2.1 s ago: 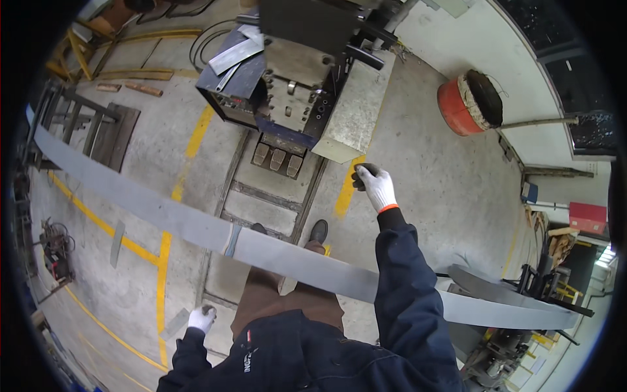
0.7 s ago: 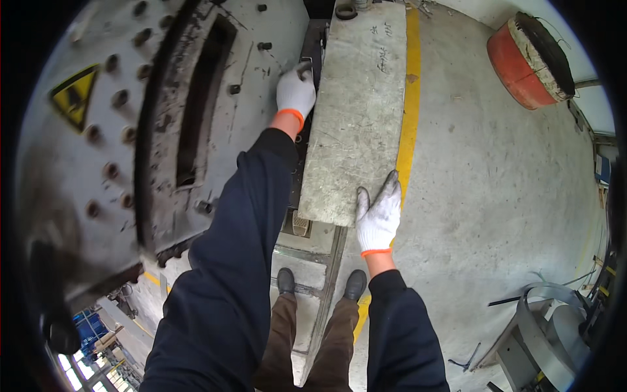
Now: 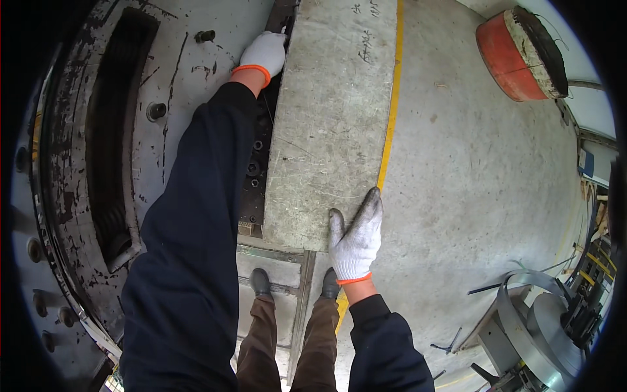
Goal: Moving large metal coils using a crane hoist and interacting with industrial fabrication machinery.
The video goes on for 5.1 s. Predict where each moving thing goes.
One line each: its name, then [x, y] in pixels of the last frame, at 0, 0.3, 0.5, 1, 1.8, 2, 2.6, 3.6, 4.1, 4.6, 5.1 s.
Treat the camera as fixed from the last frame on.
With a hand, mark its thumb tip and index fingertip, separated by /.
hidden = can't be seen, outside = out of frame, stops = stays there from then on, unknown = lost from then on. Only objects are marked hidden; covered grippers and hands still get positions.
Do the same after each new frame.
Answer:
white marker pen with black ends: hidden hidden [265, 70] [320, 298] outside outside outside [279, 352] [318, 239] [317, 242] [325, 244]
black marker cap: hidden hidden hidden [348, 282] outside hidden hidden [253, 368] [256, 371] [251, 364] [251, 361]
left hand: [278, 39]/[282, 35] [276, 48]/[267, 40] [271, 74]/[257, 68] [296, 331]/[289, 308] outside outside outside [253, 377]/[254, 361] [255, 379]/[257, 368] [252, 373]/[253, 361] [253, 371]/[253, 358]
right hand: [334, 212]/[378, 191] [335, 211]/[376, 191] [333, 207]/[376, 187] [361, 273]/[340, 253] [338, 370]/[317, 369] outside/[329, 386] outside/[283, 370] [288, 336]/[288, 323] [297, 236]/[304, 224] [296, 238]/[303, 227] [305, 237]/[311, 226]

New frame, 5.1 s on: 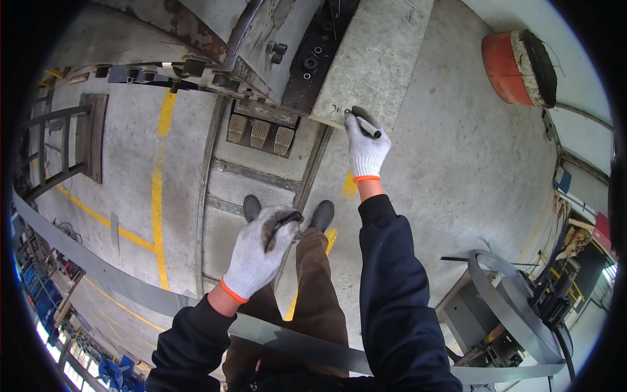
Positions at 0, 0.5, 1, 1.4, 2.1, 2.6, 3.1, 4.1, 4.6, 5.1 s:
white marker pen with black ends: [364, 124] [365, 122] [374, 126] [363, 138] [369, 136] [364, 122] [363, 121] [375, 127] [358, 164] [336, 190]
left hand: [292, 228]/[292, 216] [295, 227]/[295, 215] [298, 224]/[297, 212] [296, 220]/[292, 203] [288, 235]/[284, 217] stops
right hand: [351, 115]/[355, 110] [353, 113]/[357, 109] [361, 116]/[365, 111] [349, 134]/[350, 138] [356, 131]/[357, 124] [351, 117]/[353, 109] [352, 117]/[354, 108] [362, 122]/[361, 118] [350, 159]/[344, 165] [327, 187]/[327, 194]

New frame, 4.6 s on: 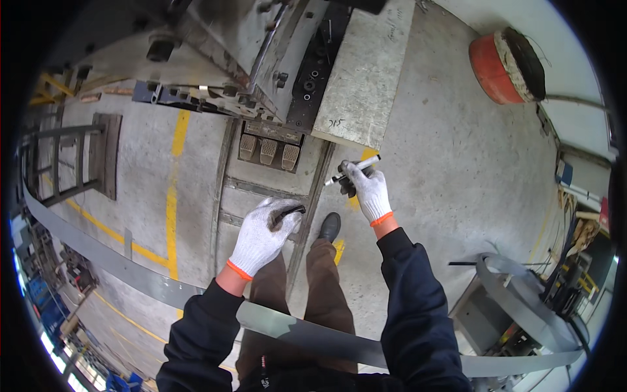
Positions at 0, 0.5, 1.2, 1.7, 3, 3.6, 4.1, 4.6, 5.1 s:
white marker pen with black ends: [355, 169] [336, 191] [328, 215] [338, 190] [317, 172] [336, 129] [340, 190] [268, 284] [161, 358]
black marker cap: [294, 210] [290, 211] [295, 213] [272, 206] [298, 191] hidden hidden hidden hidden
left hand: [297, 216]/[297, 207] [295, 219]/[293, 208] [298, 223]/[299, 209] [261, 212]/[264, 195] [272, 220]/[269, 206] [248, 274]/[247, 254] [212, 360]/[204, 347] [240, 369]/[236, 368] [219, 369]/[220, 367]
right hand: [347, 164]/[343, 171] [328, 188]/[329, 196] [316, 204]/[316, 226] [341, 181]/[320, 181] [314, 160]/[314, 176] [323, 127]/[339, 128] [328, 190]/[333, 189] [258, 283]/[269, 279] [160, 364]/[170, 357]

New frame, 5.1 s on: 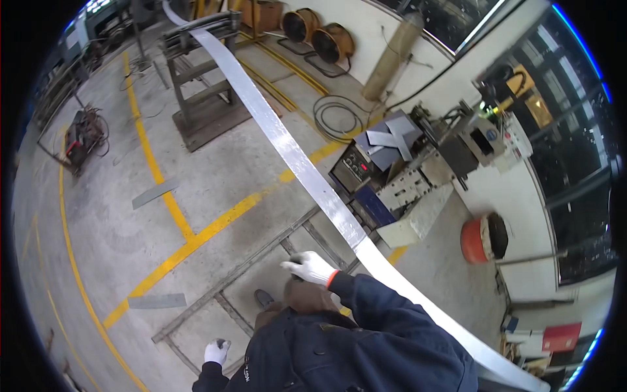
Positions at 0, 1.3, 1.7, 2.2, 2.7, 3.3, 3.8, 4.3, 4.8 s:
white marker pen with black ends: [293, 261] [172, 169] [119, 170] hidden hidden [42, 180] [32, 173] hidden hidden
left hand: [229, 343]/[224, 344] [130, 254]/[129, 261] [112, 260]/[114, 268] [69, 256]/[72, 264] [58, 241]/[63, 250] [29, 228]/[30, 232] [28, 231]/[29, 236] unknown
right hand: [286, 265]/[292, 268] [169, 169]/[172, 175] [116, 169]/[123, 174] [115, 174]/[117, 175] [58, 176]/[59, 180] [41, 182]/[43, 183] [31, 174]/[33, 175] [29, 169]/[30, 170] [30, 167]/[31, 167]

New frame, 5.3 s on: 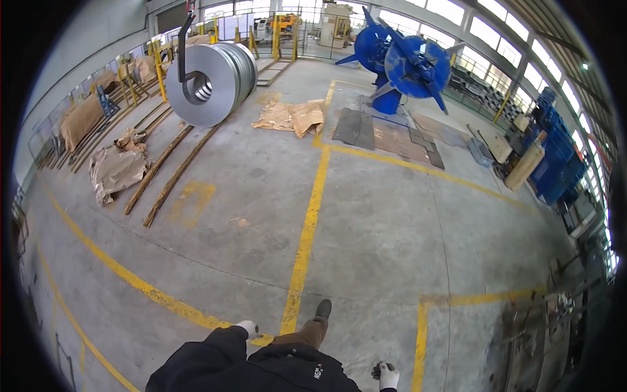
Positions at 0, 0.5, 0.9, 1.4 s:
left hand: [262, 337]/[254, 333] [350, 231]/[343, 231] [319, 219]/[311, 222] [315, 187]/[308, 195]
right hand: [381, 365]/[378, 367] [413, 303]/[414, 309] [410, 230]/[410, 234] [370, 149]/[370, 153]

